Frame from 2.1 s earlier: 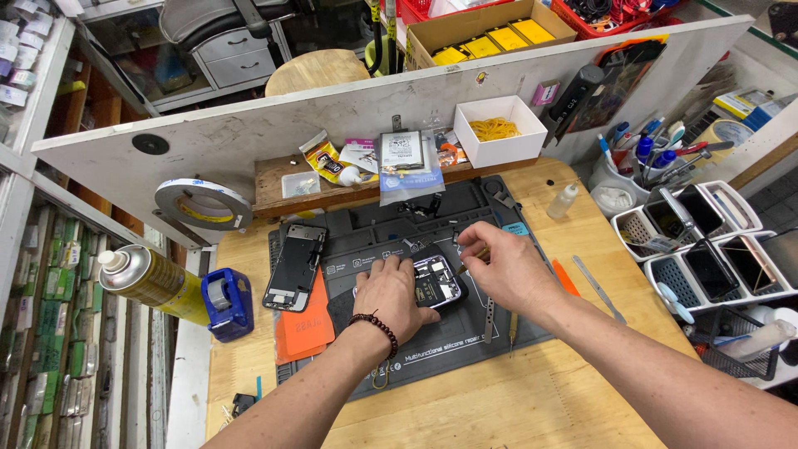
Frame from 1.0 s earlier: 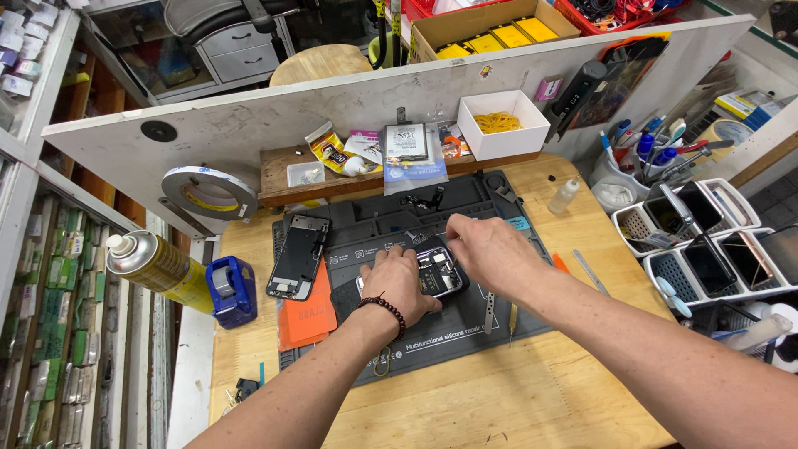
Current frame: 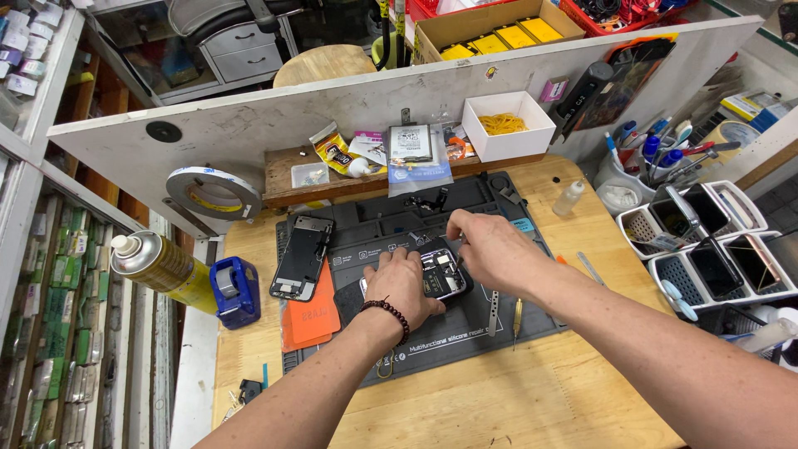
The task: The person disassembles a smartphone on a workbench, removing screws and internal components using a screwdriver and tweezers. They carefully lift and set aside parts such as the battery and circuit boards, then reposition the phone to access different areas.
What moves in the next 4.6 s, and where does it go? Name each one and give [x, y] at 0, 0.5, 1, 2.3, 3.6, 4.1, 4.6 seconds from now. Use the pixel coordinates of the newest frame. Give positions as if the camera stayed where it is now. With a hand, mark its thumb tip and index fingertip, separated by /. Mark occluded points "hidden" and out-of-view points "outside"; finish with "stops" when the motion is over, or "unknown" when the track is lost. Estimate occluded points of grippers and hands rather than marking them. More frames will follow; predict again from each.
opened smartphone body: [423, 278] [423, 278] [422, 279] [410, 292] [410, 292] [415, 280] [421, 277]
gold precision screwdriver: [454, 244] [460, 244] [484, 243] [480, 245] [501, 246] [508, 249] [494, 258]
left hand: [442, 314]/[414, 270] [441, 315]/[415, 270] [441, 313]/[414, 270] [360, 251]/[358, 245] [347, 250]/[347, 246] [412, 307]/[386, 264] [440, 307]/[409, 261]
right hand: [456, 247]/[457, 235] [463, 249]/[458, 239] [480, 240]/[481, 231] [479, 236]/[481, 234] [505, 238]/[506, 233] [506, 243]/[509, 236] [491, 255]/[492, 239]

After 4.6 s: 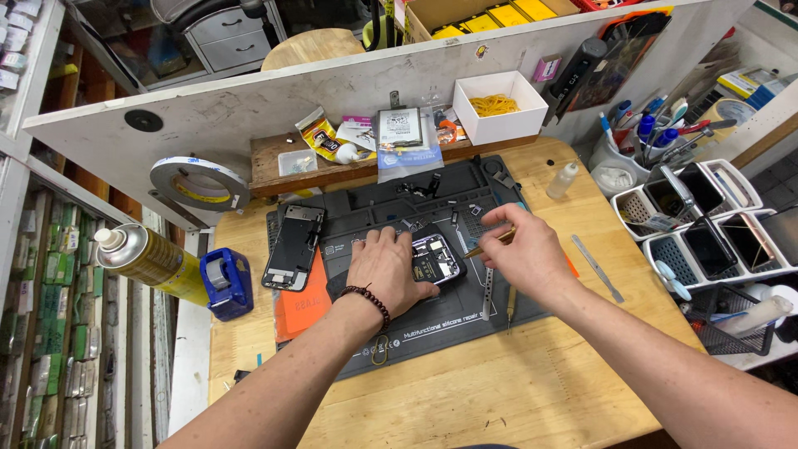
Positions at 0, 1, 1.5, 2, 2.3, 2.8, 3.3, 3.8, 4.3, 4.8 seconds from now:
gold precision screwdriver: [489, 243] [447, 237] [450, 237] [453, 238] [458, 235] [481, 228] [468, 234] [475, 233] [479, 234] [492, 229]
left hand: [435, 293]/[403, 248] [437, 290]/[407, 256] [437, 290]/[408, 256] [437, 290]/[408, 256] [438, 290]/[407, 256] [438, 279]/[418, 249] [406, 255]/[405, 255] [359, 239]/[359, 233] [360, 240]/[359, 234] [340, 229]/[340, 227]
right hand: [485, 240]/[486, 224] [446, 246]/[459, 239] [443, 254]/[452, 241] [454, 240]/[454, 231] [463, 242]/[460, 231] [480, 228]/[480, 212] [471, 228]/[473, 218] [476, 226]/[477, 219] [481, 226]/[483, 221] [495, 221]/[496, 215]

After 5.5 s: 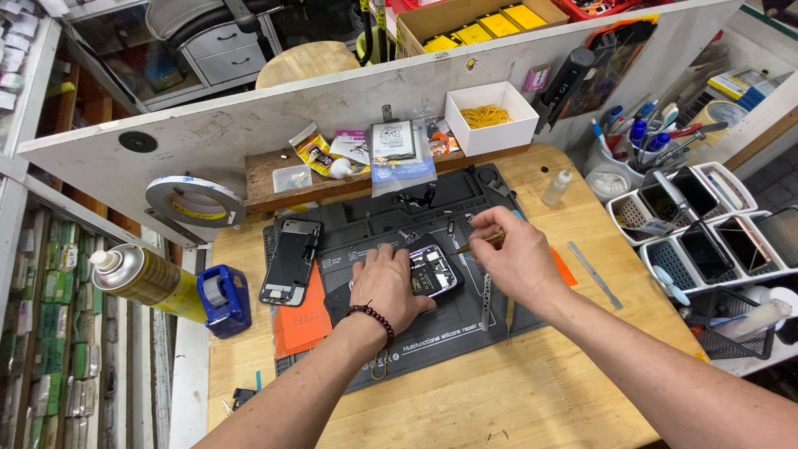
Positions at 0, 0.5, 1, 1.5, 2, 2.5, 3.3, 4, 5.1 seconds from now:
gold precision screwdriver: [479, 242] [457, 233] [447, 230] [437, 227] [426, 224] [448, 221] [453, 222] [436, 227] [452, 225]
right hand: [474, 240]/[475, 226] [454, 232]/[456, 217] [428, 232]/[435, 221] [427, 232]/[432, 217] [425, 229]/[426, 213] [452, 222]/[443, 211] [453, 226]/[452, 216] [439, 233]/[442, 220] [451, 226]/[449, 216]

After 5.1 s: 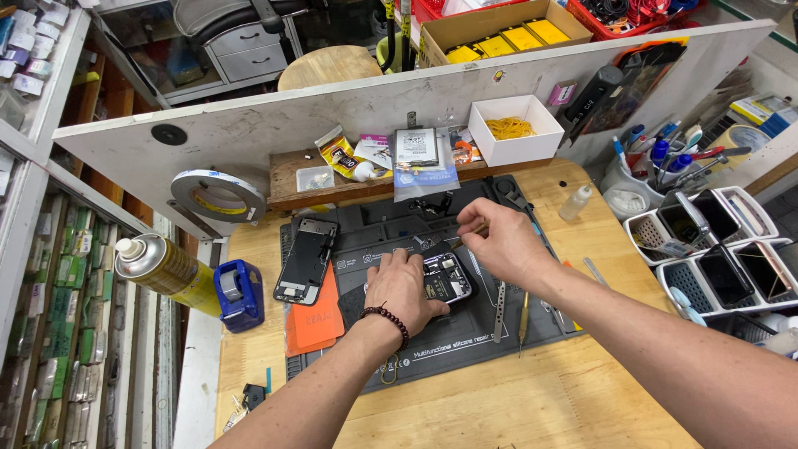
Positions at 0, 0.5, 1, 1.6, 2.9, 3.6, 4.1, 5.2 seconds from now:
gold precision screwdriver: [468, 233] [461, 237] [478, 224] [501, 218] [561, 287] [561, 295] stops
curved metal tweezers: [500, 308] [500, 308] [500, 308] [500, 308] [500, 308] [500, 296] [471, 280] [466, 283]
left hand: [446, 314]/[418, 273] [422, 269]/[413, 261] [365, 251]/[365, 247] [367, 254]/[368, 249] [377, 257]/[362, 244] [403, 268]/[393, 256] [443, 313]/[415, 275] [443, 313]/[414, 276]
right hand: [466, 234]/[464, 224] [454, 234]/[457, 227] [465, 238]/[467, 232] [485, 240]/[489, 230] [544, 281]/[541, 265] [498, 291]/[509, 294] [473, 289]/[472, 277] [470, 288]/[469, 280]

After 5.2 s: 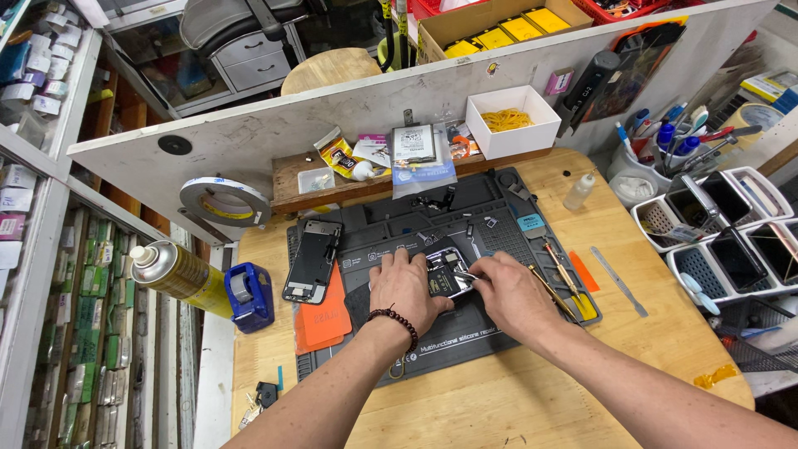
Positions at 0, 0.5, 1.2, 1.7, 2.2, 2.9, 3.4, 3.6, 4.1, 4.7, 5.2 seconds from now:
curved metal tweezers: [470, 277] [482, 257] [500, 258] [485, 264] [507, 263] [492, 263] [482, 269] [482, 268] [481, 269] [479, 270] [500, 244]
small square phone component: [461, 282] [461, 282] [460, 281] [353, 253] stops
left hand: [451, 308]/[421, 272] [451, 308]/[422, 271] [453, 281]/[424, 254] [348, 255]/[349, 252] [342, 253]/[345, 245] [428, 287]/[407, 262] [437, 313]/[408, 275] [438, 314]/[407, 274] [439, 314]/[408, 272] [437, 324]/[409, 275] [411, 315]/[415, 269]
right hand: [477, 282]/[475, 274] [479, 257]/[487, 252] [473, 261]/[474, 261] [461, 266]/[462, 272] [484, 262]/[485, 266] [494, 259]/[482, 265] [476, 273]/[476, 283] [478, 271]/[477, 284] [479, 273]/[477, 285] [480, 273]/[477, 284] [481, 253]/[481, 249]

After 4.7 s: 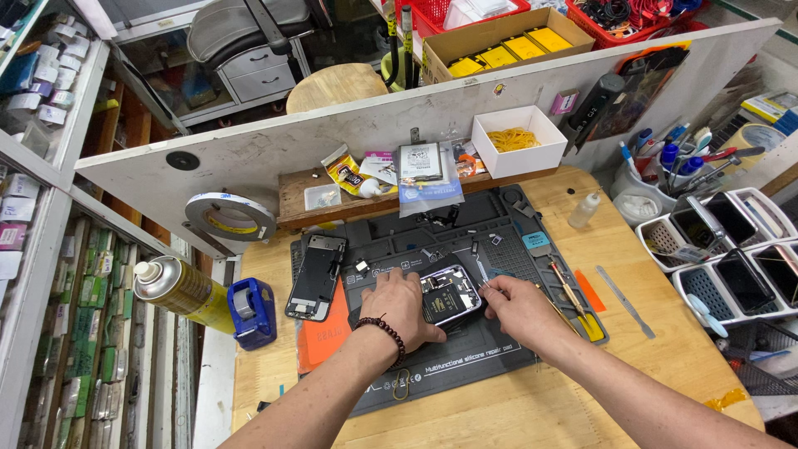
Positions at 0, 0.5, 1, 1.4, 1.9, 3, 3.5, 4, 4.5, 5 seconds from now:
opened smartphone body: [429, 301] [425, 306] [454, 292] [452, 273] [438, 277] [423, 264] [418, 264] stops
curved metal tweezers: [484, 287] [505, 262] [489, 272] [500, 279] [490, 293] [487, 285] [470, 287] [471, 306] [457, 302] [459, 304]
left hand: [441, 342]/[412, 291] [415, 332]/[419, 285] [427, 313]/[441, 231] [417, 288]/[422, 287] [423, 292]/[435, 295] [414, 279]/[424, 276] [414, 279]/[422, 278] stops
right hand: [484, 290]/[480, 301] [486, 270]/[485, 266] [470, 281]/[468, 285] [481, 280]/[481, 283] [467, 288]/[464, 287] [467, 284]/[460, 287] [466, 293]/[462, 280] [465, 311]/[456, 300] [460, 309]/[450, 298] [461, 309]/[458, 303]

